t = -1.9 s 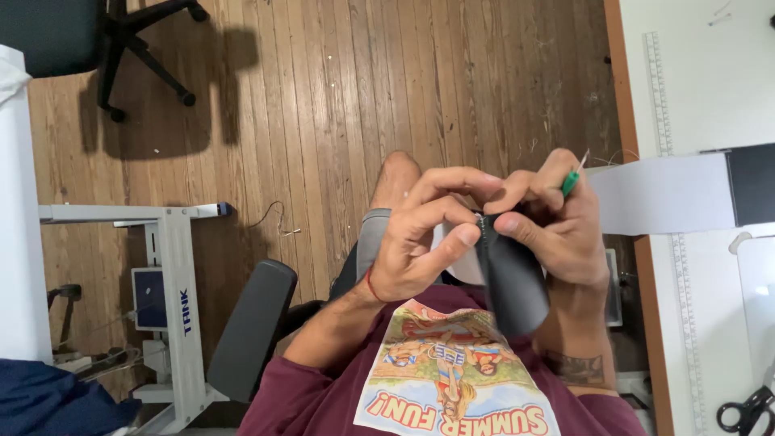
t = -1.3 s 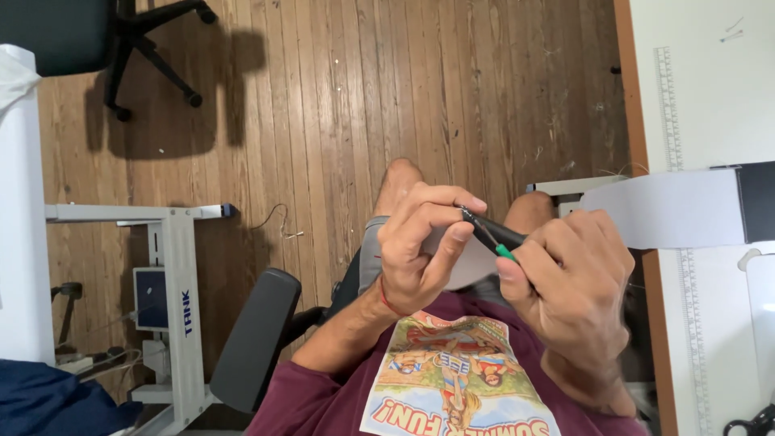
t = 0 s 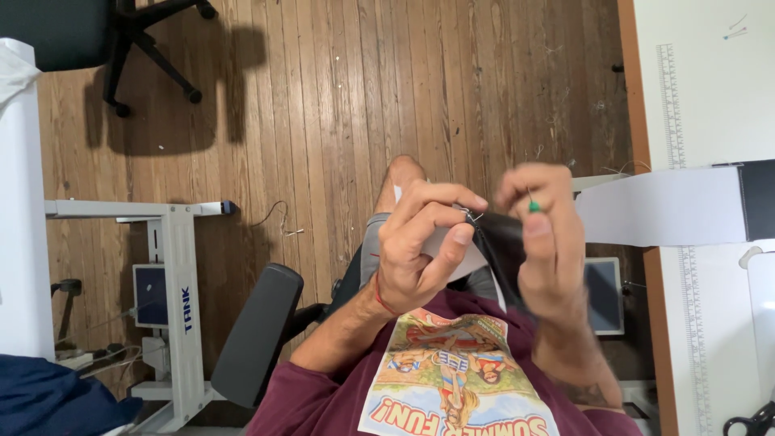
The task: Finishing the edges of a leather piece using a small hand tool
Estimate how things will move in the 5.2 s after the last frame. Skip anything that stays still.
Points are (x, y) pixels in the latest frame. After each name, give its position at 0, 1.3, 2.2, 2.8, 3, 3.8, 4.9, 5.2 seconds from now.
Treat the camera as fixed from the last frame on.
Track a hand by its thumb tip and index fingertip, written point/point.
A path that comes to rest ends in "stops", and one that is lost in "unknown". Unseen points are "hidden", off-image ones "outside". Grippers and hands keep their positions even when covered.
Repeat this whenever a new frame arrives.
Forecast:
black and white stitched leather piece: (494, 252) (502, 281) (488, 239) (485, 215) (472, 223) (435, 281) (397, 221) (385, 209)
green-handled seam ripper: (533, 205) (542, 191) (497, 262) (486, 249) (489, 235) (459, 187) (431, 216) (425, 222)
left hand: (467, 226)/(470, 232) (481, 267)/(471, 274) (465, 242)/(466, 249) (470, 244)/(470, 250) (457, 240)/(459, 249) (405, 267)/(397, 279) (374, 210)/(392, 200) (369, 203)/(384, 202)
right hand: (538, 214)/(521, 237) (487, 243)/(534, 221) (494, 269)/(525, 270) (488, 266)/(503, 266) (495, 246)/(486, 249) (418, 245)/(459, 222) (430, 220)/(461, 242) (419, 229)/(440, 233)

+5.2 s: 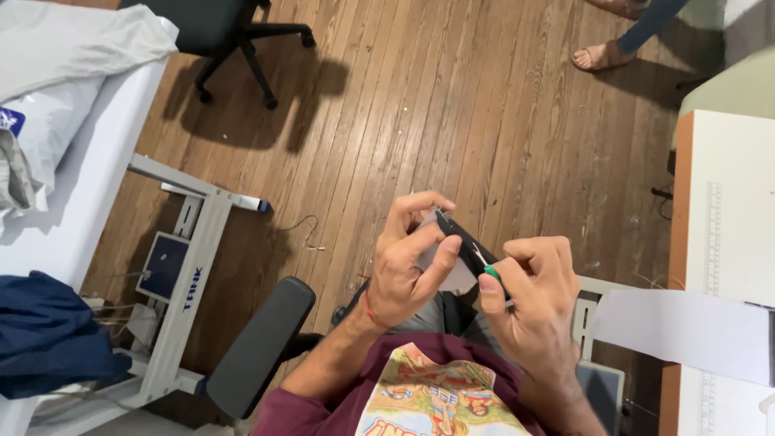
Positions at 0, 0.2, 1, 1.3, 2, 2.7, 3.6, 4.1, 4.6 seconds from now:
black and white stitched leather piece: (463, 248) (462, 243) (470, 249) (474, 247) (489, 294) (491, 296) (490, 262) (497, 269) (506, 304)
green-handled seam ripper: (490, 270) (482, 266) (479, 271) (481, 268) (514, 230) (523, 220) (499, 285) (534, 261) (567, 230)
left hand: (453, 239)/(461, 243) (452, 240)/(456, 252) (461, 253)/(459, 270) (467, 254)/(458, 269) (480, 268)/(460, 283) (473, 271)/(474, 292) (478, 267)/(481, 275) (492, 270)/(487, 286) (488, 278)/(475, 296)
right hand: (489, 274)/(497, 285) (480, 273)/(496, 277) (480, 275)/(499, 285) (482, 278)/(494, 286) (501, 289)/(510, 254) (487, 256)/(515, 243) (499, 295)/(516, 298) (540, 268)/(523, 279) (504, 278)/(551, 256)

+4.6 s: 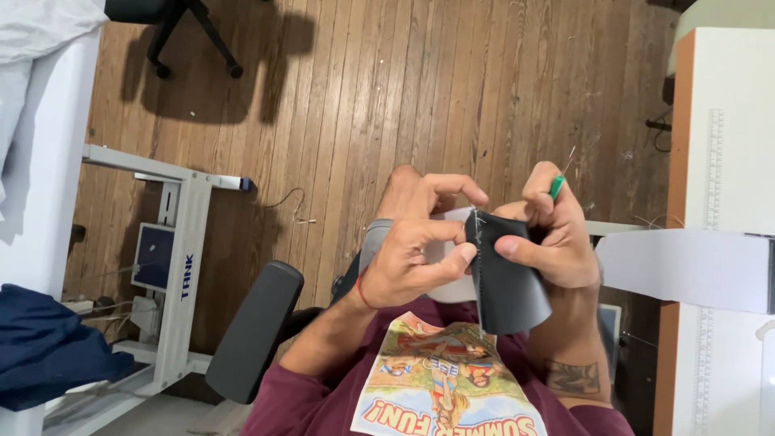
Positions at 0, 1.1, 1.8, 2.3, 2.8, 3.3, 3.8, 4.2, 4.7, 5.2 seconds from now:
black and white stitched leather piece: (496, 272) (470, 219) (471, 217) (481, 248) (493, 268) (494, 276) (487, 263) (473, 233) (467, 229) (464, 229)
green-handled seam ripper: (557, 184) (521, 258) (496, 246) (525, 181) (535, 184) (564, 178) (511, 171) (540, 267) (498, 261) (500, 247)
left hand: (474, 248)/(462, 267) (464, 225)/(459, 226) (471, 235)/(464, 236) (469, 239)/(467, 245) (484, 263)/(465, 263) (475, 265)/(481, 289) (486, 262)/(488, 263) (453, 239)/(455, 260) (462, 246)/(465, 248) (473, 248)/(478, 251)
right hand: (492, 243)/(541, 215) (518, 269)/(541, 268) (497, 257)/(516, 258) (522, 220)/(504, 204) (489, 243)/(530, 210) (485, 257)/(548, 212) (472, 244)/(491, 192) (532, 271)/(554, 281) (495, 268)/(527, 275) (499, 263)/(520, 261)

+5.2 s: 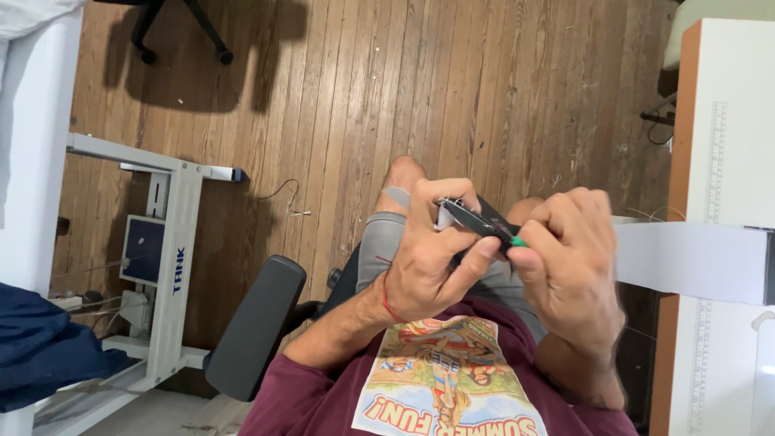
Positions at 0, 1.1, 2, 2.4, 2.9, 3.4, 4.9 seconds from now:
black and white stitched leather piece: (480, 222) (470, 236) (472, 222) (478, 235) (485, 244) (487, 239) (489, 234)
green-handled seam ripper: (516, 241) (605, 233) (563, 302) (589, 291) (678, 245) (530, 286) (538, 263)
left hand: (490, 242)/(493, 244) (440, 213)/(439, 251) (473, 227)/(488, 237) (480, 253)/(492, 256) (481, 256)/(458, 264) (494, 264)/(483, 252) (491, 253)/(479, 245)
right hand: (519, 258)/(534, 254) (526, 258)/(518, 235) (487, 231)/(534, 291) (516, 256)/(562, 288) (562, 316)/(634, 236) (531, 299)/(563, 297) (547, 272)/(531, 282)

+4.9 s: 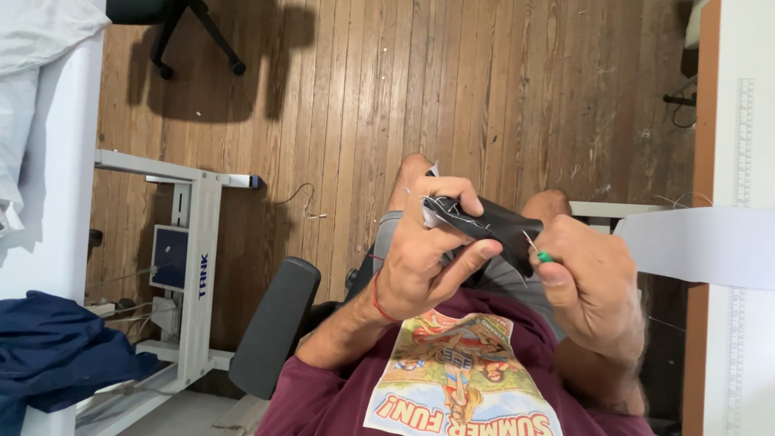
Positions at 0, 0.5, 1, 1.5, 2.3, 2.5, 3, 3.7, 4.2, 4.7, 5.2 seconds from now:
black and white stitched leather piece: (490, 228) (492, 225) (487, 214) (482, 208) (462, 210) (450, 220) (451, 238) (487, 222) stops
green-handled seam ripper: (542, 256) (525, 260) (517, 243) (512, 235) (557, 213) (557, 232) (578, 225) (596, 271) (703, 246) (533, 261) (531, 253)
left hand: (491, 247)/(481, 239) (496, 248)/(483, 239) (491, 236)/(476, 237) (486, 228)/(479, 239) (468, 223)/(450, 243) (453, 223)/(443, 236) (446, 227)/(452, 245) (492, 237)/(501, 236) (467, 228)/(463, 223) (486, 237)/(478, 228) (482, 233)/(479, 225)
right hand: (551, 264)/(538, 275) (532, 269)/(554, 284) (524, 258)/(530, 261) (522, 250)/(519, 257) (553, 219)/(538, 228) (497, 257)/(548, 244) (517, 238)/(540, 235) (529, 224)/(586, 267) (656, 274)/(668, 255) (532, 269)/(575, 285) (534, 263)/(559, 275)

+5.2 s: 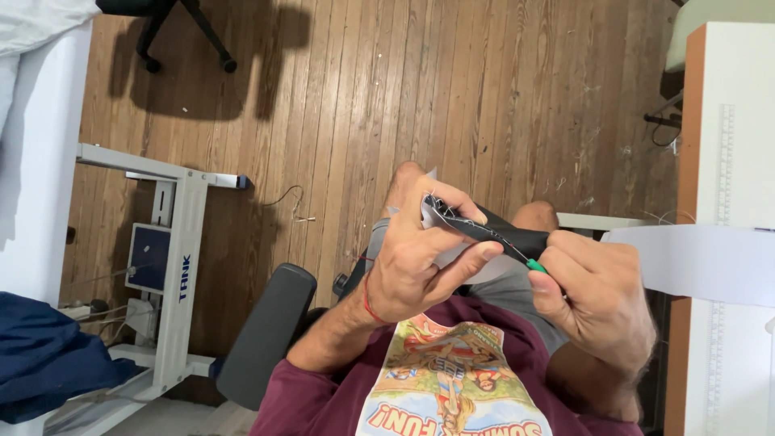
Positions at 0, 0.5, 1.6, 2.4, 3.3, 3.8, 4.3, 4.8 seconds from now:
black and white stitched leather piece: (490, 234) (493, 231) (471, 223) (475, 221) (470, 229) (489, 235) (490, 216) (470, 209)
green-handled seam ripper: (534, 265) (533, 262) (519, 252) (514, 245) (592, 253) (566, 284) (611, 278) (572, 307)
left hand: (492, 245)/(487, 237) (496, 244)/(492, 234) (491, 239)/(484, 235) (496, 236)/(488, 233) (472, 220)/(455, 232) (491, 231)/(483, 236) (474, 211)/(469, 206) (487, 245)/(481, 276)
right hand: (538, 276)/(559, 288) (537, 275)/(555, 284) (524, 266)/(497, 251) (519, 261)/(512, 272) (521, 260)/(587, 259) (502, 222)/(554, 285) (496, 239)/(549, 280) (479, 246)/(540, 293)

